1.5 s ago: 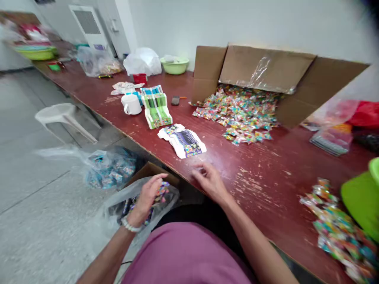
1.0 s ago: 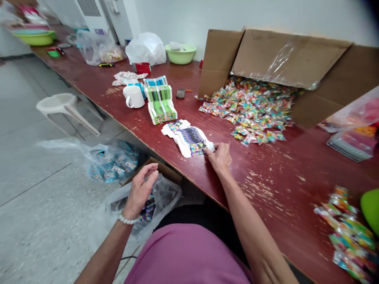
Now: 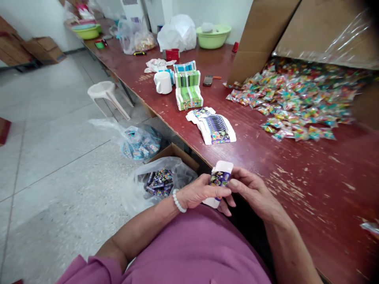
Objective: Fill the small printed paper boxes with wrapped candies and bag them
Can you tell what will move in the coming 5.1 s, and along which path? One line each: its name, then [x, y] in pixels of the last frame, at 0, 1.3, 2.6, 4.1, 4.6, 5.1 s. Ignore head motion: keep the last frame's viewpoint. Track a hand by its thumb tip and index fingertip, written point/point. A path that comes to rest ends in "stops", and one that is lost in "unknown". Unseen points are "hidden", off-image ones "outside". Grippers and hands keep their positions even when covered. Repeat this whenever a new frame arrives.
purple printed paper box: [219, 182] [219, 188] [218, 178] [216, 184] [216, 180] [222, 190]
left hand: [233, 193]/[232, 198] [227, 206]/[222, 197] [219, 176]/[218, 161] [217, 164]/[226, 180] [216, 163]/[224, 173] [223, 182]/[224, 185]
right hand: [229, 181]/[221, 173] [221, 191]/[228, 196] [227, 168]/[223, 166] [224, 169]/[223, 171] [226, 170]/[223, 173] [267, 125]/[276, 114]

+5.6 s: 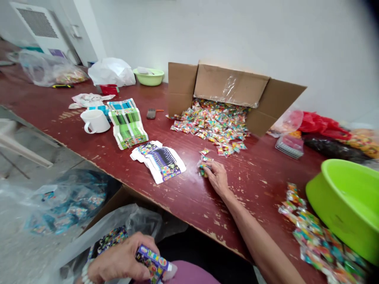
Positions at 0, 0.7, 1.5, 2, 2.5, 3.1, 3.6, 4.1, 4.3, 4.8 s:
purple printed paper box: [154, 264] [159, 239] [156, 249] [154, 247] [148, 256] [145, 262] [150, 266] [150, 263] [143, 262] [140, 258]
wrapped colorful candy: [203, 170] [176, 219] [158, 233] hidden hidden hidden hidden hidden hidden hidden
left hand: [147, 279]/[155, 261] [168, 246]/[172, 227] [161, 259]/[168, 231] [158, 263]/[165, 235] [150, 228]/[165, 231] [136, 226]/[157, 223] [150, 235]/[166, 219] [148, 236]/[162, 220] [147, 229]/[160, 218] [142, 221]/[162, 213]
right hand: [205, 166]/[202, 165] [181, 214]/[181, 204] [168, 225]/[167, 233] [161, 235]/[161, 235] [155, 234]/[161, 219] [156, 242]/[154, 238] unknown

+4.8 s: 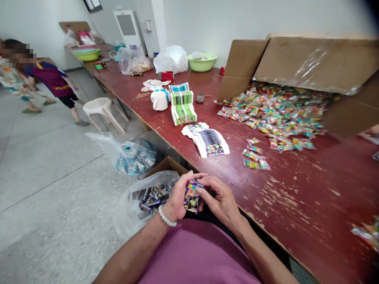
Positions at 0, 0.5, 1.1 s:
left hand: [195, 174]/[209, 175] [188, 172]/[200, 176] [170, 169]/[171, 167]
right hand: [200, 189]/[198, 187] [192, 203]/[190, 180] [222, 172]/[224, 164]

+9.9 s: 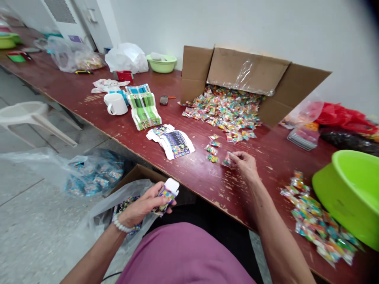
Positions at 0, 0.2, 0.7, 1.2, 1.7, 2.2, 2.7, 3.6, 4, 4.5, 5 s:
purple printed paper box: [166, 198] [182, 196] [180, 204] [181, 206] [175, 202] [173, 204] [174, 205] [173, 210] [172, 209] [173, 207] [174, 206]
wrapped colorful candy: [228, 160] [206, 167] [186, 191] hidden hidden hidden hidden hidden hidden hidden hidden
left hand: [171, 198]/[174, 194] [188, 197]/[188, 188] [183, 185]/[189, 189] [182, 186]/[192, 191] [178, 182]/[186, 185] [176, 182]/[186, 180] [178, 187]/[184, 186] [177, 188]/[184, 187] [178, 190]/[184, 183] [174, 182]/[186, 185] [173, 180]/[185, 194]
right hand: [229, 152]/[232, 157] [212, 163]/[214, 166] [193, 187]/[193, 192] [181, 195]/[185, 181] [181, 190]/[181, 183] [183, 193]/[184, 192] [183, 187]/[181, 189] [179, 193]/[179, 194] [179, 196]/[177, 192] [180, 193]/[176, 194] [178, 191]/[177, 194]

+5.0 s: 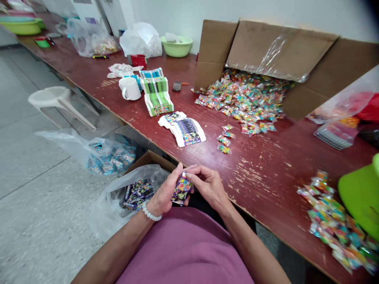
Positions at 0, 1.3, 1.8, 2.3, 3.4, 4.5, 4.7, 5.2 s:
purple printed paper box: [192, 138] [192, 137] [195, 168] [190, 167] [193, 179] [193, 178] [197, 189] [175, 189]
wrapped colorful candy: [224, 149] [224, 149] [224, 149] [224, 149] [224, 149] [224, 149] [224, 148] [201, 167]
left hand: [183, 165]/[194, 179] [186, 145]/[181, 135] [197, 179]/[203, 182] [202, 173]/[198, 176] [195, 166]/[188, 158] [195, 162]/[198, 166] [198, 181]/[199, 178] [176, 196]/[176, 192]
right hand: [187, 175]/[186, 179] [200, 139]/[205, 136] [205, 153]/[205, 156] [198, 164]/[194, 169] [200, 162]/[200, 165] [202, 160]/[197, 163] [225, 147]/[224, 147] [203, 164]/[201, 165]

